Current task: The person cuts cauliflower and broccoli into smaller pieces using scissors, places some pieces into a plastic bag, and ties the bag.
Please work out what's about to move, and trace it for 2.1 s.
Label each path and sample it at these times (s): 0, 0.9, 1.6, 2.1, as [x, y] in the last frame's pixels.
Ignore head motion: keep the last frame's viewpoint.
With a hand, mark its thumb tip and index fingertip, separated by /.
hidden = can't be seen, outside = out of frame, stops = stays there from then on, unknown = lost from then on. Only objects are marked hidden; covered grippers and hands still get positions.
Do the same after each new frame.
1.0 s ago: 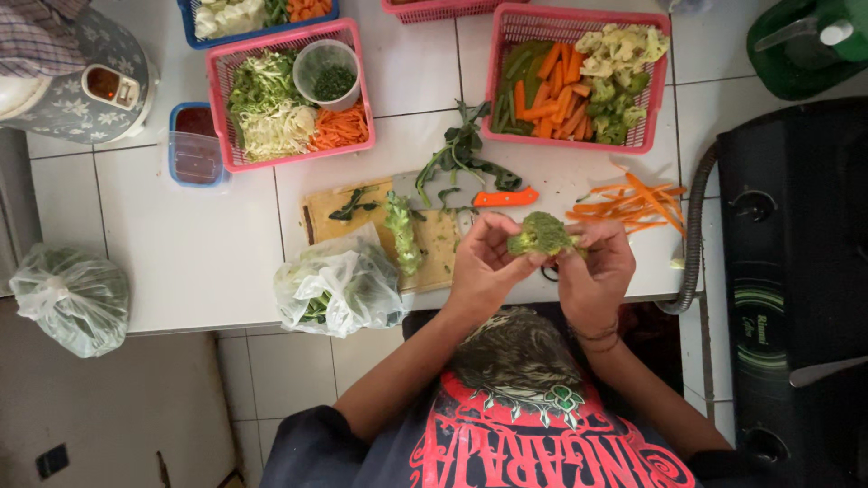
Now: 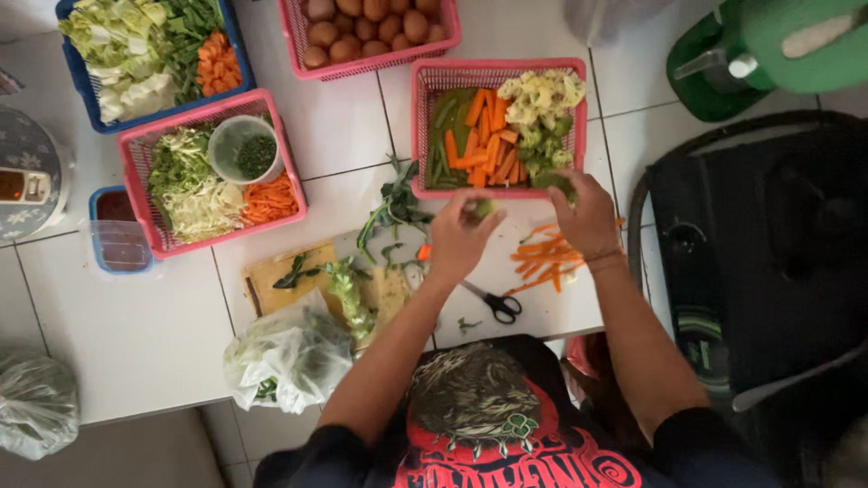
broccoli stalk: [351, 298] [347, 305] [550, 381] [632, 395]
left hand: [501, 217]/[489, 202] [348, 312]/[313, 293] [462, 380]/[471, 343] [471, 393]/[472, 367]
right hand: [553, 193]/[560, 177] [476, 315]/[471, 305] [559, 370]/[565, 356] [631, 379]/[620, 377]

